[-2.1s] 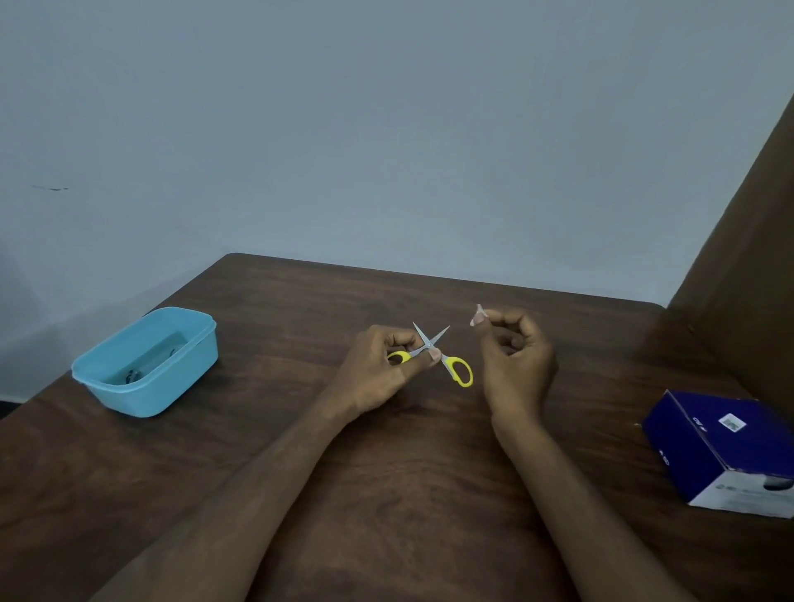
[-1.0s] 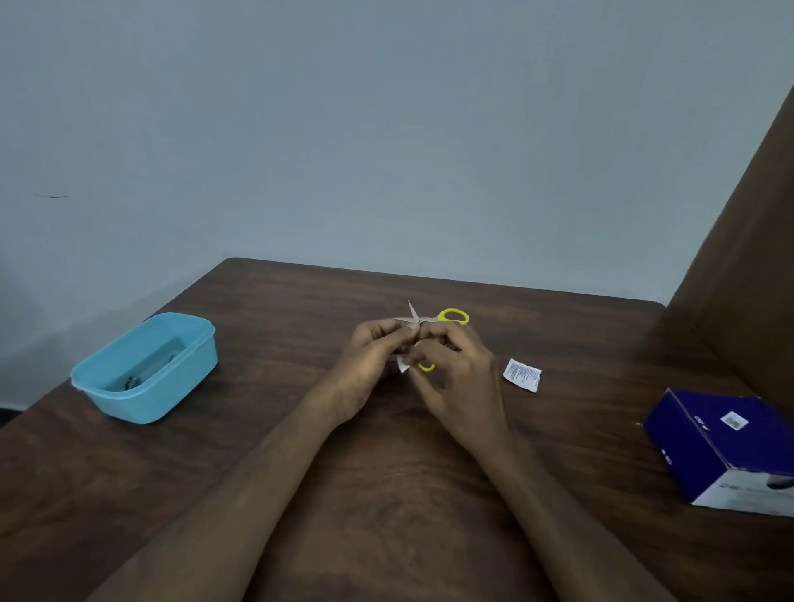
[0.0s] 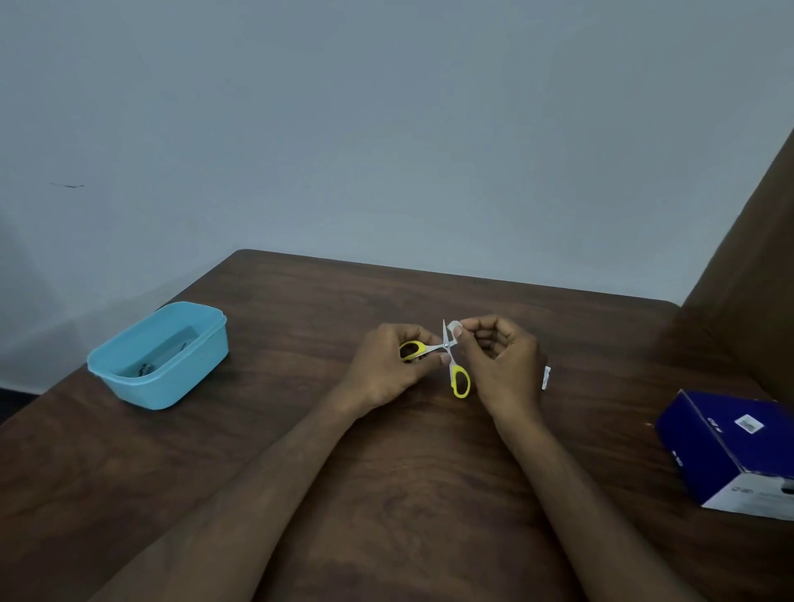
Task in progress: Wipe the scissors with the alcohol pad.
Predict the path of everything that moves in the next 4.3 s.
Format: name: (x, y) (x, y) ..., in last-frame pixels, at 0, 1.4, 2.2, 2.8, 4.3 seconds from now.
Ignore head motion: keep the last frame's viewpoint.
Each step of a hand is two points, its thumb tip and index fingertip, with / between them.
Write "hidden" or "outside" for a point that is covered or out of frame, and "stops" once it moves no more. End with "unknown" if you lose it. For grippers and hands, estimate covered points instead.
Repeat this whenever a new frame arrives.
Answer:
yellow-handled scissors: (445, 349) (453, 360) (422, 324) (427, 333) (446, 351)
left hand: (447, 354)/(441, 353) (454, 354)/(450, 377) (429, 323)/(432, 338) (430, 334)/(430, 352) (449, 348)/(435, 369)

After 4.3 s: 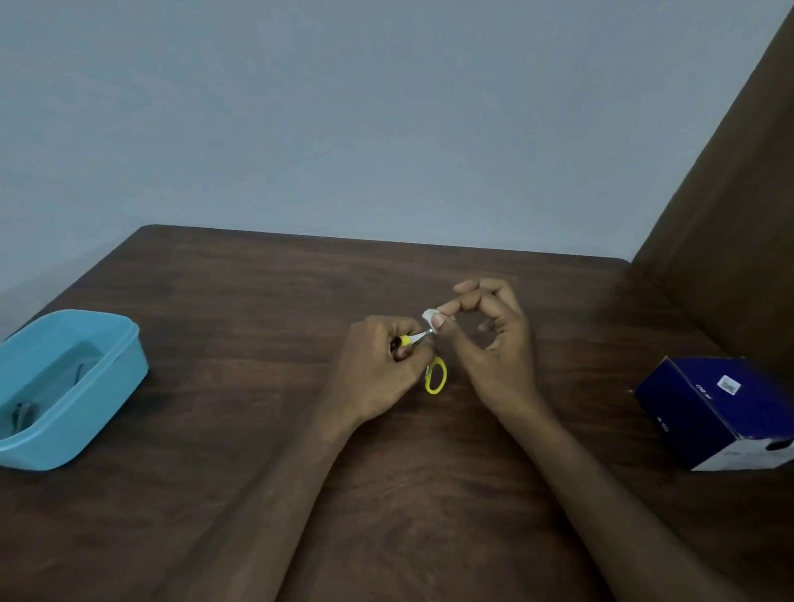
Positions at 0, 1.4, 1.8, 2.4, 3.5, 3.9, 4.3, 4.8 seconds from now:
yellow-handled scissors: (428, 339) (419, 330) (416, 338) (416, 325) (405, 303) (432, 324) (423, 306) (420, 313)
white alcohol pad: (431, 318) (421, 321) (408, 323) (418, 326) (454, 304) (484, 284) (425, 321) (423, 328)
left hand: (432, 336)/(417, 361) (387, 285)/(420, 336) (385, 284)/(422, 340) (384, 281)/(410, 336) (403, 303)/(415, 305) (424, 319)/(430, 331) (409, 312)/(414, 318) (409, 317)/(410, 327)
right hand: (437, 313)/(443, 314) (422, 320)/(436, 326) (414, 326)/(425, 326) (421, 330)/(430, 330) (443, 313)/(456, 317) (475, 287)/(487, 296) (433, 324)/(432, 318) (432, 333)/(431, 334)

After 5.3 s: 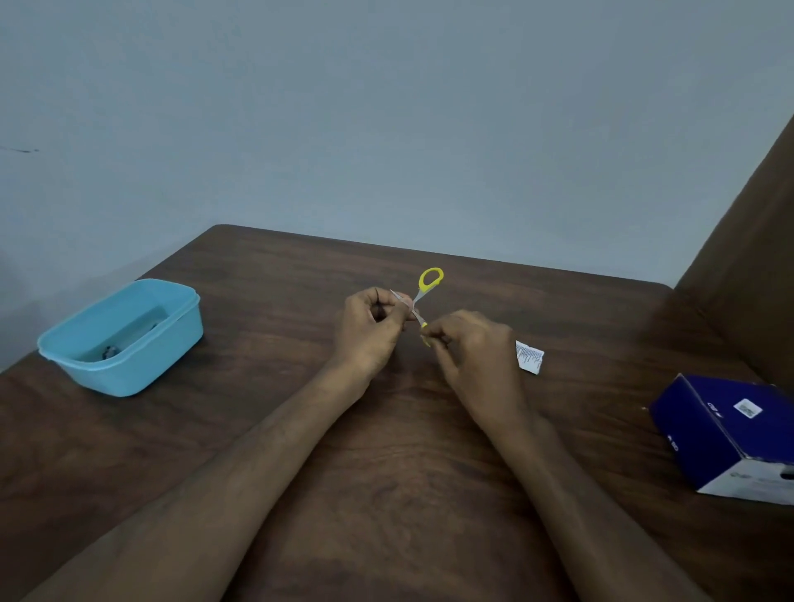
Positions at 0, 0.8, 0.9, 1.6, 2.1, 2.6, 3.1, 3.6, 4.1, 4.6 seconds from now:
yellow-handled scissors: (416, 303) (411, 297) (413, 297) (415, 294) (403, 293) (405, 294) (412, 300) (409, 294) (399, 292) (412, 289)
white alcohol pad: (423, 333) (453, 307) (446, 311) (435, 315) (428, 333) (425, 334) (436, 314) (420, 335) (431, 313) (422, 330)
left hand: (403, 304)/(407, 316) (405, 301)/(403, 302) (407, 301)/(402, 306) (412, 298)/(406, 307) (398, 294)/(390, 304) (401, 292)/(397, 303) (411, 299)/(404, 306) (404, 291)/(400, 302) (393, 288)/(389, 299) (405, 288)/(396, 296)
right hand: (440, 336)/(434, 333) (456, 307)/(454, 299) (451, 310)/(450, 301) (440, 325)/(440, 320) (435, 341)/(438, 336) (428, 336)/(431, 332) (443, 313)/(448, 326) (423, 333)/(429, 332) (441, 313)/(444, 318) (426, 334)/(431, 339)

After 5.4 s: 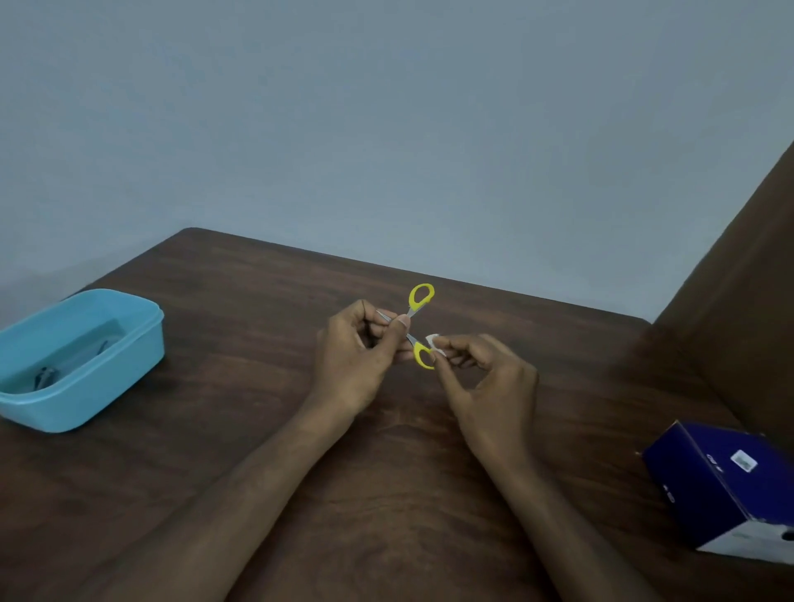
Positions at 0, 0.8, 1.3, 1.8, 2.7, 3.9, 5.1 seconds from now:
yellow-handled scissors: (409, 323) (402, 323) (413, 315) (417, 325) (407, 312) (409, 324) (426, 351)
white alcohol pad: (434, 341) (413, 374) (420, 353) (419, 346) (430, 337) (420, 395) (435, 347)
left hand: (401, 320)/(388, 336) (395, 321)/(384, 333) (405, 318)/(392, 334) (410, 325)/(398, 337) (404, 308)/(392, 322) (403, 319)/(392, 336) (419, 340)/(415, 351)
right hand: (437, 353)/(438, 341) (422, 376)/(424, 373) (422, 354)/(421, 355) (430, 355)/(428, 348) (433, 352)/(417, 339) (419, 368)/(422, 364) (445, 353)/(442, 339)

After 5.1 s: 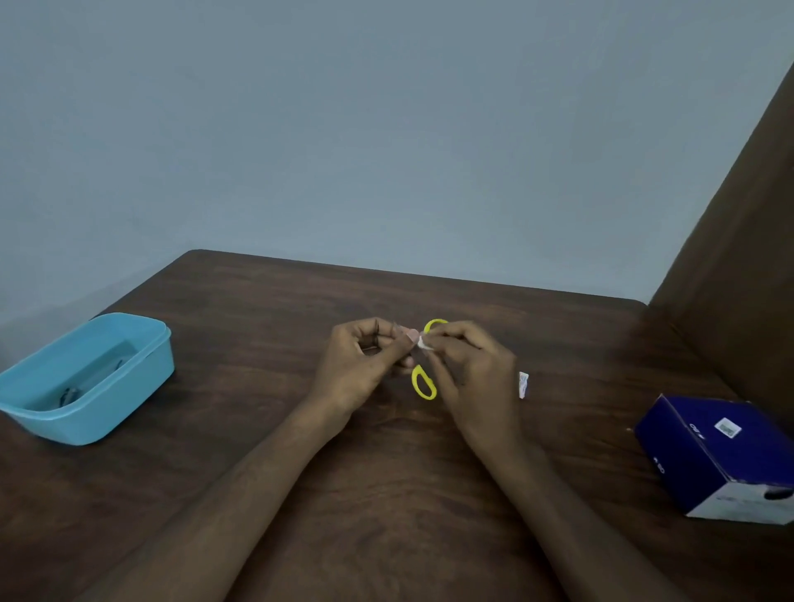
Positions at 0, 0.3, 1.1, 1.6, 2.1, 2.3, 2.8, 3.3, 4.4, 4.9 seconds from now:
yellow-handled scissors: (417, 346) (409, 342) (413, 345) (399, 346) (397, 345) (400, 342) (399, 344) (392, 336) (403, 346) (402, 340)
white alcohol pad: (423, 341) (440, 325) (443, 334) (435, 341) (426, 354) (441, 335) (428, 349) (442, 357) (414, 350) (433, 348)
left hand: (410, 337)/(407, 347) (404, 329)/(406, 346) (410, 331)/(406, 343) (398, 328)/(393, 344) (394, 324)/(388, 346) (398, 323)/(392, 343) (399, 324)/(392, 335) (389, 318)/(386, 335) (404, 325)/(397, 343) (399, 320)/(392, 337)
right hand: (434, 347)/(430, 334) (450, 336)/(446, 318) (443, 333)/(441, 334) (447, 340)/(449, 351) (430, 356)/(435, 362) (451, 334)/(451, 340) (425, 350)/(417, 358) (419, 353)/(428, 374) (418, 352)/(427, 353) (433, 348)/(445, 355)

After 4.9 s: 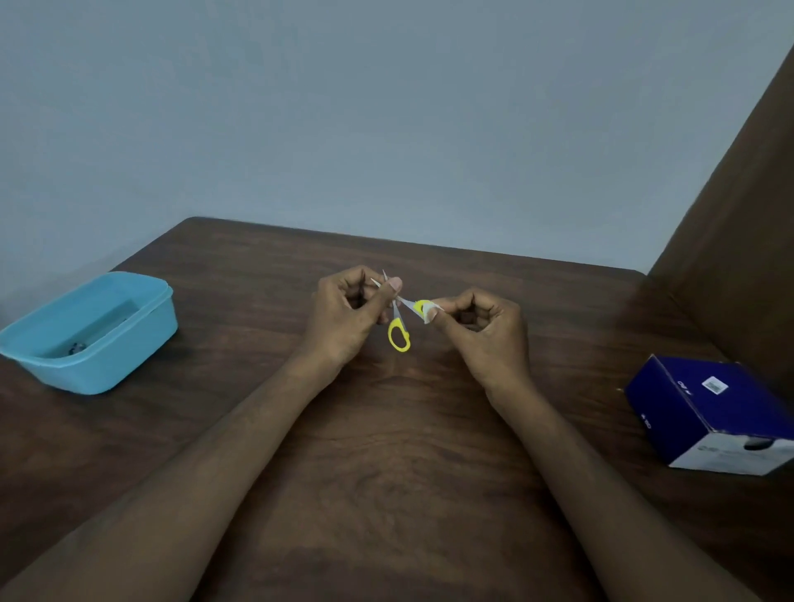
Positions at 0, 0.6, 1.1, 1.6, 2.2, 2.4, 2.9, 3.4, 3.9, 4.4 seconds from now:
white alcohol pad: (431, 310) (427, 313) (426, 318) (423, 318) (457, 300) (435, 304) (418, 318) (451, 308) (424, 322) (431, 315)
left hand: (396, 283)/(390, 299) (390, 287)/(384, 300) (395, 298)/(385, 312) (393, 294)/(389, 305) (386, 290)/(382, 305) (392, 295)/(384, 310) stops
right hand: (431, 311)/(442, 317) (430, 309)/(427, 311) (436, 318)/(420, 314) (423, 317)/(419, 325) (457, 299)/(452, 302) (437, 299)/(438, 308) (415, 317)/(429, 323) (452, 303)/(460, 312) (420, 324)/(428, 317) (421, 322)/(440, 304)

